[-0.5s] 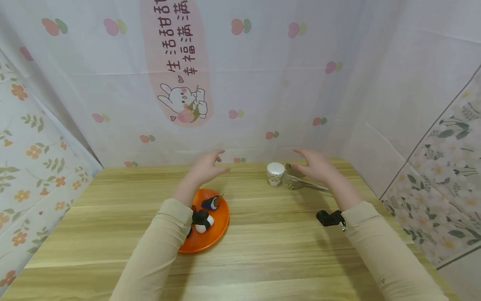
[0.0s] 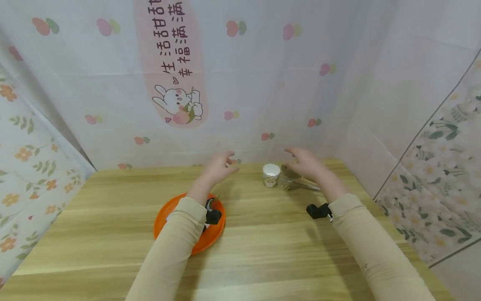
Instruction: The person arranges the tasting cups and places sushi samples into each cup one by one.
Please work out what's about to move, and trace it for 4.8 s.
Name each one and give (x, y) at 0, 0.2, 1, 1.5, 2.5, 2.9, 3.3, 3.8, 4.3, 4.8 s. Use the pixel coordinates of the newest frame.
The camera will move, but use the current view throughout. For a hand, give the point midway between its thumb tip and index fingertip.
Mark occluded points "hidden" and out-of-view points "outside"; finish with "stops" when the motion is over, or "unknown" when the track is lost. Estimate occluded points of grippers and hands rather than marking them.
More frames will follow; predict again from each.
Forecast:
left hand: (240, 159) (243, 161) (259, 168) (263, 172) (267, 175) (267, 173) (266, 171) (265, 169) (262, 172) (262, 174)
right hand: (288, 156) (283, 159) (274, 168) (272, 169) (270, 169) (269, 167) (269, 166) (268, 164) (265, 166) (265, 168)

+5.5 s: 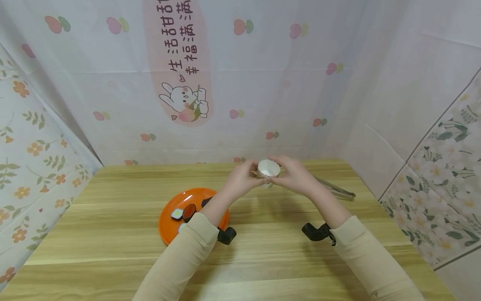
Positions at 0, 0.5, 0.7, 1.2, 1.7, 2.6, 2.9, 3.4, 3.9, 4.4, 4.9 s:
stack of patterned paper cups: (268, 175) (266, 178) (266, 180) (263, 187) (257, 195) (252, 205) (253, 205) (253, 206) (252, 207) (251, 208) (247, 208)
left hand: (267, 174) (265, 179) (265, 180) (262, 186) (259, 193) (255, 201) (256, 202) (255, 200) (255, 201) (253, 203) (250, 204)
right hand: (270, 169) (269, 173) (269, 174) (266, 181) (261, 190) (255, 202) (257, 205) (261, 210) (260, 212) (258, 211) (258, 204)

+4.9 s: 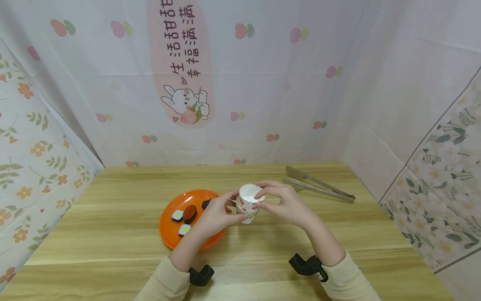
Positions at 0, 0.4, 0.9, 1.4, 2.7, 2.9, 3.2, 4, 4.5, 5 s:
stack of patterned paper cups: (247, 210) (243, 209) (239, 206) (236, 206) (236, 211) stops
white paper cup with red print: (250, 198) (252, 189) (258, 179) (258, 182) (252, 196) (252, 198) (251, 201) stops
left hand: (250, 205) (246, 204) (239, 203) (237, 204) (238, 208) stops
right hand: (258, 205) (259, 195) (264, 184) (263, 183) (255, 197) (255, 199) (253, 202) (252, 203) (253, 201) (257, 195)

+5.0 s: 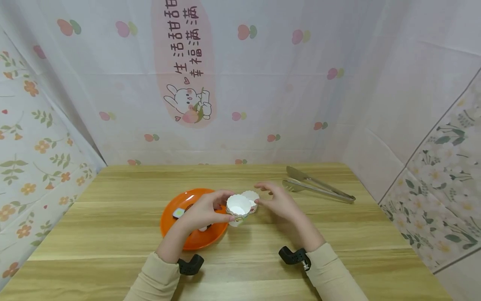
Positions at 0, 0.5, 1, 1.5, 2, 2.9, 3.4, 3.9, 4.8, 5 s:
right hand: (257, 194) (254, 193) (252, 194) (247, 203) (248, 212) (249, 215) stops

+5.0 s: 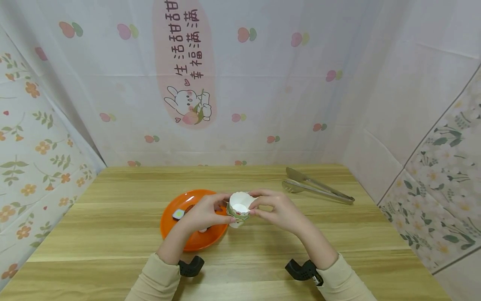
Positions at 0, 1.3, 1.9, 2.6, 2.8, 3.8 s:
white paper cup with red print: (240, 205) (241, 204) (245, 200) (255, 191) (259, 190) (271, 192)
right hand: (252, 215) (254, 213) (258, 209) (268, 200) (272, 200) (282, 199)

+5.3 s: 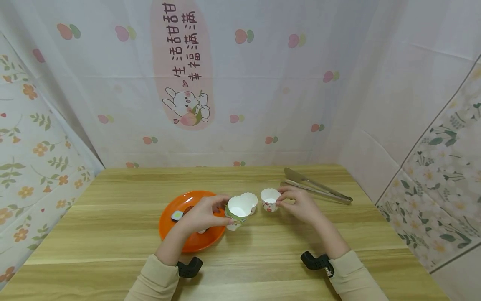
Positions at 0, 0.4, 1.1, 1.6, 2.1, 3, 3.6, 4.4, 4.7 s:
right hand: (278, 205) (278, 206) (278, 208) (278, 208) (279, 206) (277, 201) (269, 202) (259, 209) (257, 212)

